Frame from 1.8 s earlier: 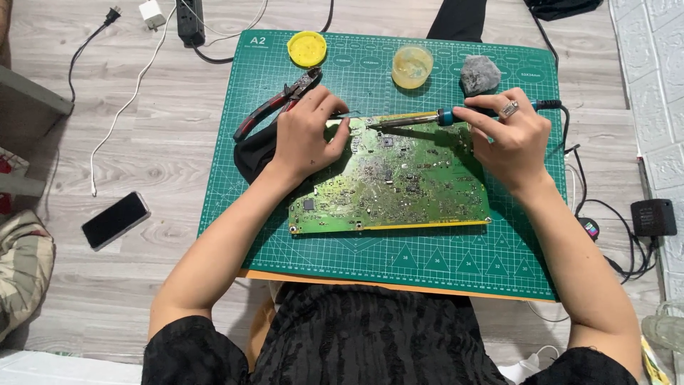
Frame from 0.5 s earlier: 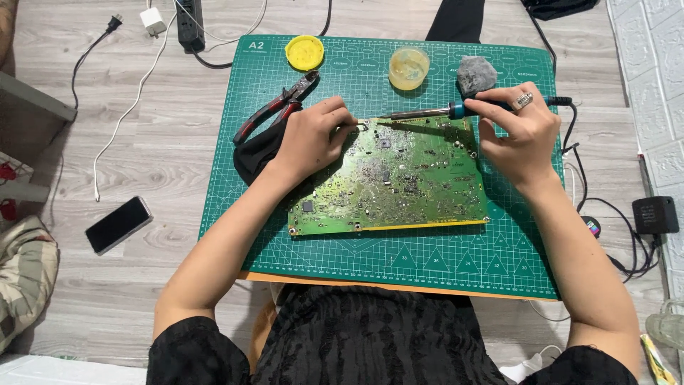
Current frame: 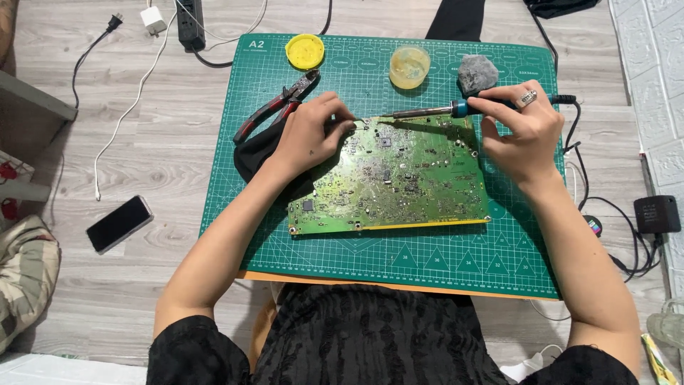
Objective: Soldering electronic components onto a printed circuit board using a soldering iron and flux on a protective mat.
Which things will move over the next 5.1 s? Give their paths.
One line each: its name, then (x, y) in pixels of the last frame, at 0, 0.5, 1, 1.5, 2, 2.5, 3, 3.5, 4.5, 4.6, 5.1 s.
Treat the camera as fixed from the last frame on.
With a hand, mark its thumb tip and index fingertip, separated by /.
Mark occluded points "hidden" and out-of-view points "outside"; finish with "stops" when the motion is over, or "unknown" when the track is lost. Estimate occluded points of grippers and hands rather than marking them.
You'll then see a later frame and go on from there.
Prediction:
curved metal tweezers: (342, 122) (347, 125) (349, 127) (345, 130) (344, 126) (343, 130) (351, 135) (357, 132) (356, 130) (352, 135) (348, 134)
left hand: (348, 126)/(347, 123) (350, 125)/(347, 124) (351, 127)/(348, 126) (353, 132)/(351, 133) (350, 128)/(348, 128) (351, 131)/(348, 133) (357, 131)/(350, 133) (356, 132)/(351, 135) (353, 130)/(349, 134) (354, 133)/(350, 134) (359, 133)/(353, 138)

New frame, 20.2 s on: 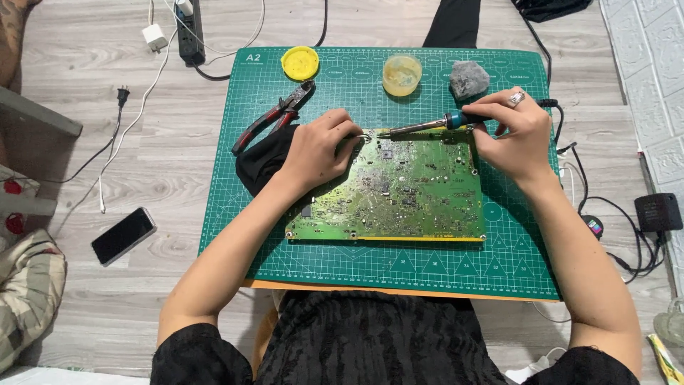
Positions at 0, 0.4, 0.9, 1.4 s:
soldering iron with blue collar: (453, 120) (452, 121) (454, 121) (436, 127)
curved metal tweezers: (356, 137) (356, 137) (358, 138) (329, 106)
left hand: (356, 136)/(355, 136) (356, 137)/(353, 140) (360, 136)/(354, 139) (333, 108)/(334, 104)
right hand: (481, 118)/(467, 110) (482, 117)/(467, 111) (481, 118)/(467, 111) (462, 125)/(448, 120)

